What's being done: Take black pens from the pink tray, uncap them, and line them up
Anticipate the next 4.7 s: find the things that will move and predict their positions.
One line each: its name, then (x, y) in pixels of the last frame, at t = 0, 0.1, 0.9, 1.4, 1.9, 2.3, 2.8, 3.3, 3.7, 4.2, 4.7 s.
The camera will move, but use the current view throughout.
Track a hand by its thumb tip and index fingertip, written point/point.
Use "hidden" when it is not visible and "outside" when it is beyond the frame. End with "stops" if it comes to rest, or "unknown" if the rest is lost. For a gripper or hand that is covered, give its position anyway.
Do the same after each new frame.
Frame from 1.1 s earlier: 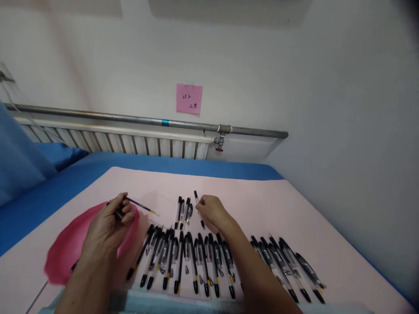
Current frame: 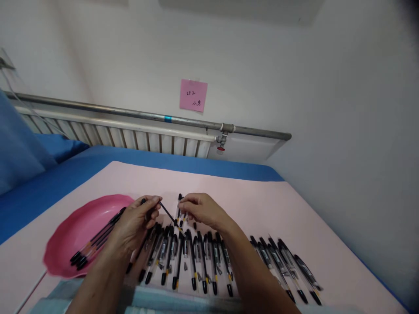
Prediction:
thin black ink refill: (170, 216) (172, 217) (197, 212) hidden hidden hidden hidden hidden hidden hidden hidden
left hand: (161, 198)/(161, 200) (164, 199)/(164, 201) (171, 204)/(177, 203) (168, 200)/(177, 200) (169, 203)/(175, 201) stops
right hand: (182, 206)/(179, 208) (175, 213)/(172, 212) (198, 208)/(196, 208) (187, 200)/(182, 201) (174, 213)/(168, 214) (204, 208)/(202, 208) (205, 221)/(200, 222) (200, 222)/(196, 223) stops

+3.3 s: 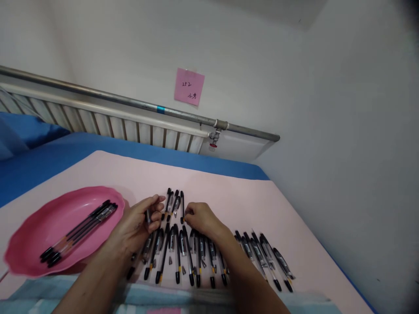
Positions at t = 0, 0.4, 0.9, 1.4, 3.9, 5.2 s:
clear pen cap with black clip: (148, 215) (148, 215) (151, 214) (153, 213) (186, 201) hidden
right hand: (189, 217)/(185, 217) (188, 217)/(184, 217) (188, 218)/(183, 217) (190, 216)/(184, 216) (189, 202)/(187, 206) (204, 182)/(200, 187)

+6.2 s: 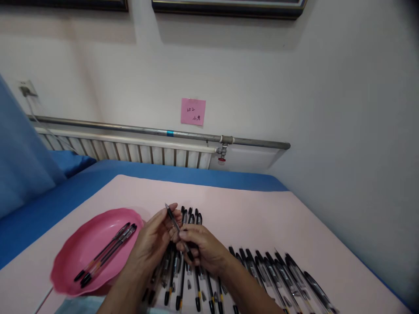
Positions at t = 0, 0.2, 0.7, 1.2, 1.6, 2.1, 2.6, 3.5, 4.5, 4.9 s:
left hand: (169, 209)/(176, 205) (169, 211)/(174, 206) (169, 210)/(172, 209) (168, 209)/(172, 208) (164, 209)/(168, 206) (164, 207)/(170, 208) (165, 207)/(166, 212) (167, 211)/(171, 207) (145, 206)/(145, 205) (136, 207)/(137, 206)
right hand: (180, 234)/(176, 239) (181, 235)/(178, 244) (178, 237)/(179, 244) (177, 233)/(177, 241) (178, 235)/(178, 243) (176, 240)/(178, 241) (175, 241)/(176, 242) (177, 236)/(179, 241) (175, 245)/(176, 247) (183, 239)/(186, 241)

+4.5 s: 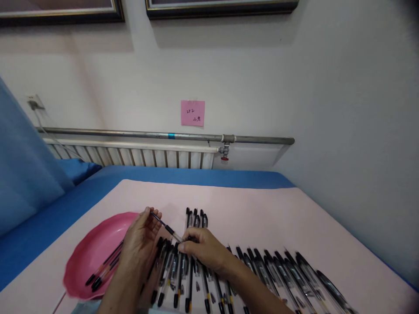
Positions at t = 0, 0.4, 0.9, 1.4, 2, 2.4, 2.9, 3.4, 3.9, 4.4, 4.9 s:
black pen with clear barrel: (181, 242) (187, 238) (186, 228) (196, 270) (192, 270) (192, 270) (191, 275) (195, 265) (209, 225) stops
thin black ink refill: (160, 222) (163, 221) (170, 202) (205, 216) (216, 220) (211, 225) (208, 225) (216, 227) (215, 226) (214, 225) hidden
left hand: (150, 210)/(150, 209) (142, 210)/(142, 210) (183, 218)/(185, 218) (205, 240)/(202, 247) (203, 238)/(199, 247) (202, 236)/(199, 246) (199, 235)/(198, 244) (201, 234)/(199, 240) (188, 228)/(188, 222) (189, 232)/(190, 225) (188, 230)/(190, 225)
right hand: (182, 247)/(183, 249) (189, 241)/(192, 243) (185, 232)/(188, 236) (204, 213)/(207, 217) (214, 213)/(214, 220) (210, 217)/(212, 222) (211, 223)/(211, 224) (213, 223)/(213, 226) (206, 221)/(207, 226) (211, 220)/(213, 224) (214, 224)/(211, 224)

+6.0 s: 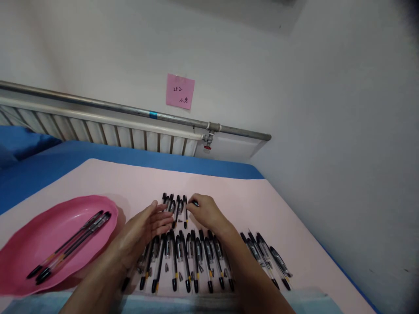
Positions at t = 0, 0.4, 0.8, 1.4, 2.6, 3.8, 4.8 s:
black pen with clear barrel: hidden hidden hidden hidden (76, 208) (162, 231) (157, 227)
clear pen cap with black clip: hidden hidden hidden hidden (85, 195) (198, 200) hidden
small silver pen tip cone: (173, 220) (181, 219) (188, 219) (188, 219) (188, 219) (188, 219) hidden
left hand: (160, 202)/(168, 206) (161, 205)/(167, 208) (159, 204)/(164, 207) (158, 203)/(163, 206) (89, 199)/(87, 200) (174, 212)/(172, 223) (142, 196)/(150, 192)
right hand: (187, 207)/(184, 209) (190, 216)/(189, 218) (195, 205)/(193, 201) (192, 204)/(191, 205) (192, 195)/(189, 198) (195, 189)/(196, 186) (156, 219)/(149, 228)

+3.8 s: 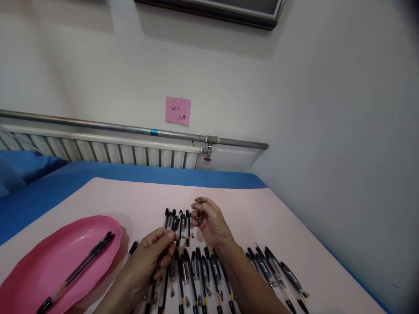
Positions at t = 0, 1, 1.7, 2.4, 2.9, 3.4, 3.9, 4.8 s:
black pen with clear barrel: (165, 251) (160, 246) (157, 243) (154, 245) (153, 245) (153, 248) (153, 248) (165, 242)
left hand: (176, 230)/(175, 242) (145, 215)/(153, 210) (143, 214)/(145, 214) (137, 212)/(140, 210) (138, 212)/(140, 210) (137, 213)/(140, 211) (132, 211)/(131, 210) (96, 210)/(95, 211)
right hand: (196, 205)/(198, 202) (159, 239)/(152, 249) (154, 243)/(155, 247) (156, 250)/(154, 255) (154, 255)/(156, 254) (153, 258)/(157, 252) (152, 262)/(158, 255) (171, 257)/(173, 250)

